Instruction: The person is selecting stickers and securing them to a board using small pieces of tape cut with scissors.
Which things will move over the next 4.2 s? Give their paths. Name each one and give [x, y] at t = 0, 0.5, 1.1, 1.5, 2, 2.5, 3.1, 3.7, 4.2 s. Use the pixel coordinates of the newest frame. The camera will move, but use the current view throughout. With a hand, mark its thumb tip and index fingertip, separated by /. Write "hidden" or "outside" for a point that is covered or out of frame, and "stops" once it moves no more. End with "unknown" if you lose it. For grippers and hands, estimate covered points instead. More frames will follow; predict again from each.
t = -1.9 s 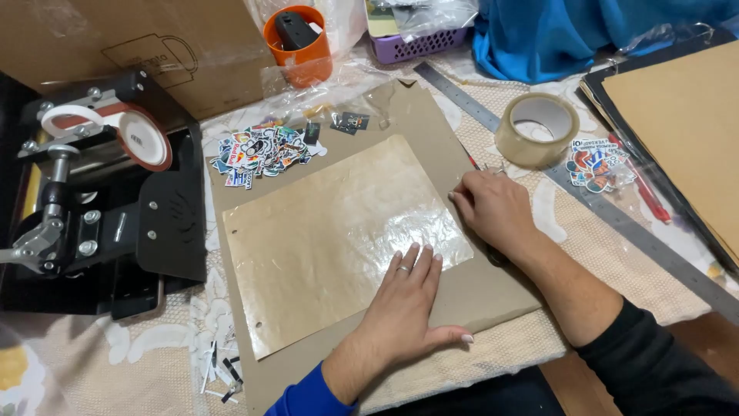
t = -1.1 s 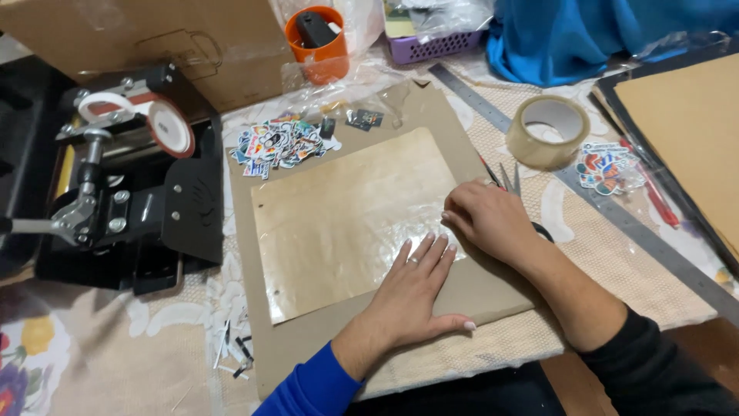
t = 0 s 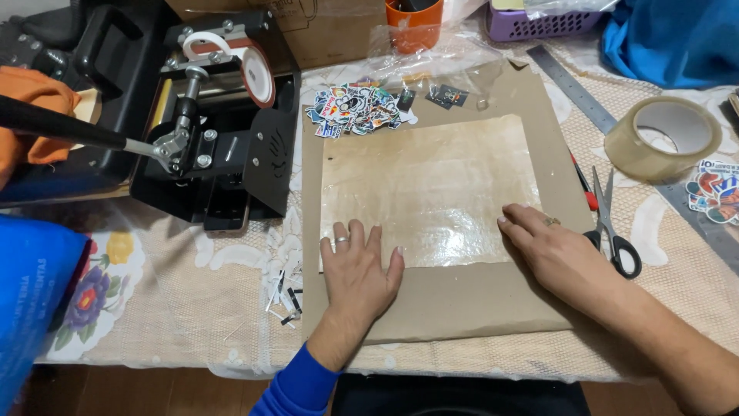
left hand: [399, 251]/[374, 227] [430, 261]/[404, 227] [364, 261]/[344, 234] [391, 264]/[348, 219] [410, 251]/[372, 209] [375, 227]/[358, 205] [369, 227]/[333, 210] [403, 197]/[385, 171] [395, 201]/[374, 173]
right hand: [522, 241]/[503, 220] [522, 244]/[501, 221] [525, 246]/[503, 222] [516, 243]/[502, 222] [412, 246]/[395, 217] [412, 249]/[398, 220] [416, 251]/[404, 223] [425, 244]/[412, 217] [387, 165]/[378, 158]

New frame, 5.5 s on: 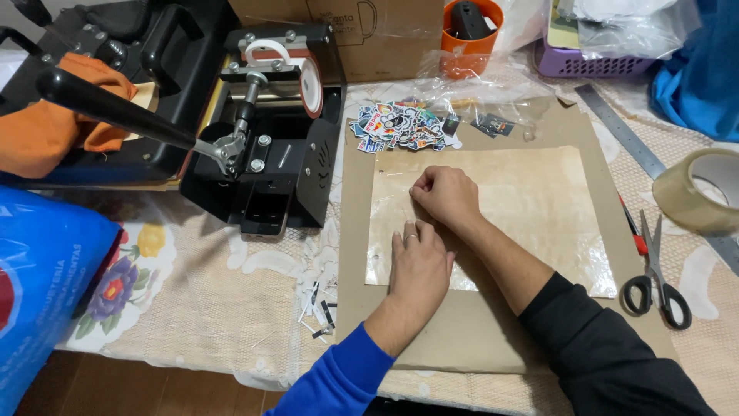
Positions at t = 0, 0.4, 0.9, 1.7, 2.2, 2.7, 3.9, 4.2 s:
glossy tan paper sheet: [487, 217] [487, 217] [487, 217] [487, 217] [487, 217] [487, 217] [484, 234] [483, 231]
left hand: [452, 253]/[428, 236] [442, 266]/[428, 257] [444, 260]/[430, 253] [442, 264]/[429, 254] [446, 257]/[430, 245] [446, 261]/[431, 256] [464, 265]/[397, 201] [457, 258]/[396, 197]
right hand: [418, 191]/[419, 193] [382, 198]/[383, 199] [385, 196]/[385, 195] [378, 198]/[381, 195] [382, 198]/[386, 195] [380, 208]/[382, 204] [475, 202]/[481, 189] [428, 309]/[429, 296]

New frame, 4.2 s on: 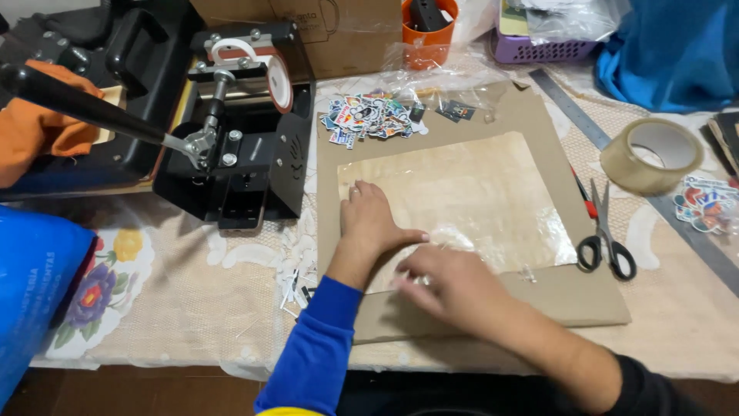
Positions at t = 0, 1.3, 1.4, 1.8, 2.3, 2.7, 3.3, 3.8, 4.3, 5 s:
bunch of black and white sticker trimmings: [296, 294] [296, 294] [296, 294] [296, 294] [294, 308] [286, 302] [290, 304] [292, 308] [291, 304] [321, 275]
small scrap of clear tape: [529, 274] [522, 279] [512, 284] [351, 303] hidden hidden hidden hidden hidden hidden
left hand: [429, 239]/[369, 186] [446, 346]/[440, 300] [448, 349]/[439, 299] [274, 294]/[286, 267] [251, 306]/[257, 275] [244, 307]/[243, 273] [245, 307]/[241, 275] [237, 304]/[235, 281] [227, 284]/[256, 253] [247, 338]/[256, 326]
right hand: [401, 284]/[402, 273] [524, 288]/[523, 271] [520, 290]/[518, 276] [358, 306]/[353, 300] [291, 290]/[287, 291] [297, 313]/[294, 311] [300, 319]/[278, 281] [283, 295]/[281, 295] [278, 302]/[275, 295] [318, 274]/[314, 267]

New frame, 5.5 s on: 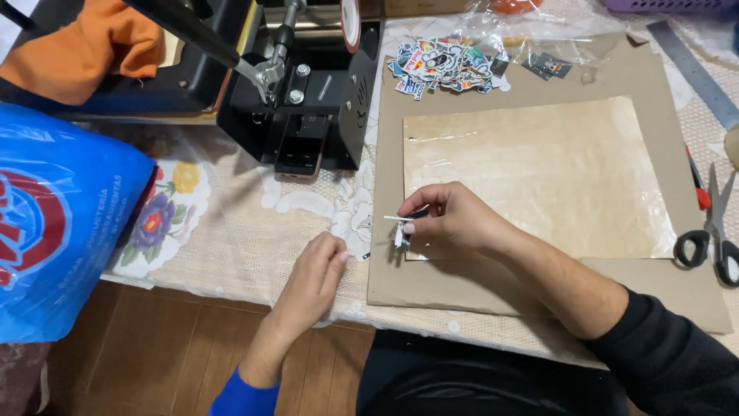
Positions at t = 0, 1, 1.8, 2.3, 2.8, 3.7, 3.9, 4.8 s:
bunch of black and white sticker trimmings: [403, 228] [302, 242] [317, 248] [302, 255] [301, 255] [339, 236] [255, 229] [250, 215]
left hand: [344, 251]/[344, 260] [282, 208]/[297, 214] [309, 212]/[321, 222] [286, 219]/[305, 234] [292, 222]/[305, 234] [329, 192]/[349, 219] [251, 198]/[263, 209] [420, 203]/[526, 201]
right hand: [404, 237]/[401, 220] [406, 274]/[404, 259] [366, 230]/[367, 224] [358, 242]/[356, 239] [360, 250]/[365, 249] [359, 240]/[345, 205] [417, 238]/[405, 210] [465, 348]/[422, 252]

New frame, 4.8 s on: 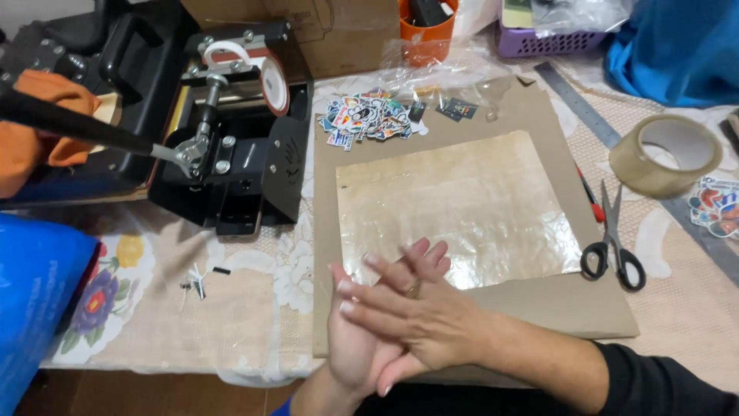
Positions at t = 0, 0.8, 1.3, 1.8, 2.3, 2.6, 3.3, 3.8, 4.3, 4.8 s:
glossy tan paper sheet: [453, 211] [455, 245] stops
black-handled scissors: [611, 235] [616, 225] [626, 214] stops
larger Red Bull sticker: hidden hidden hidden [350, 113] [339, 114] [338, 95] [419, 177] [416, 179] [417, 184] [405, 192]
smaller Red Bull sticker: hidden hidden hidden hidden hidden hidden hidden hidden [431, 158] [440, 136]
left hand: [331, 262]/[429, 245] [404, 299]/[384, 218] [406, 272]/[385, 213] [408, 225]/[392, 189] [406, 225]/[391, 191] [406, 224]/[392, 190] [406, 177]/[401, 168] [405, 186]/[406, 180] [407, 191]/[406, 189] [409, 204]/[399, 179]
right hand: [389, 398]/[343, 306] [586, 278]/[599, 235] [559, 223]/[560, 199] [360, 119]/[354, 112] [345, 122]/[342, 110] [340, 92]/[343, 91] [428, 182]/[427, 164] [424, 195]/[419, 161] [430, 181]/[425, 160] [624, 207]/[631, 181]

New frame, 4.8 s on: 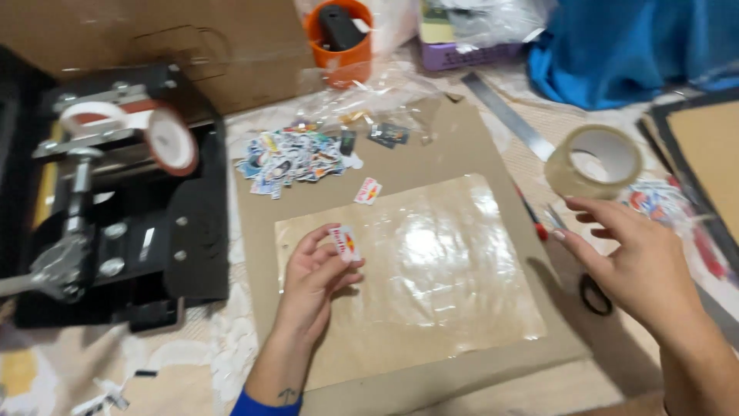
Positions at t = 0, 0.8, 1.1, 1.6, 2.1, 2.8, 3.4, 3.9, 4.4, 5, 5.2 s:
black-handled scissors: [583, 272] [601, 276] [546, 295] [436, 303] [445, 300] [445, 299] [438, 299] [436, 301] [437, 301] [455, 301] [455, 301]
larger Red Bull sticker: [345, 243] [367, 253] [380, 264] [403, 285] [417, 287] [415, 286] [403, 276] [405, 269] [408, 272] [435, 298] [436, 299]
left hand: [350, 258]/[337, 226] [364, 252]/[371, 263] [387, 268]/[388, 265] [412, 284]/[404, 305] [422, 289]/[418, 302] [421, 287]/[418, 301] [408, 276]/[414, 282] [408, 270]/[411, 272] [412, 272]/[410, 276] [440, 299]/[432, 307] [441, 301]/[430, 310]
right hand: [565, 237]/[568, 207] [610, 298]/[612, 256] [514, 319]/[528, 287] [416, 335]/[427, 332] [420, 327]/[419, 309] [423, 325]/[433, 324] [421, 332]/[432, 332] [425, 337]/[434, 339] [424, 338]/[437, 339] [435, 328]/[420, 303] [439, 330]/[422, 303]

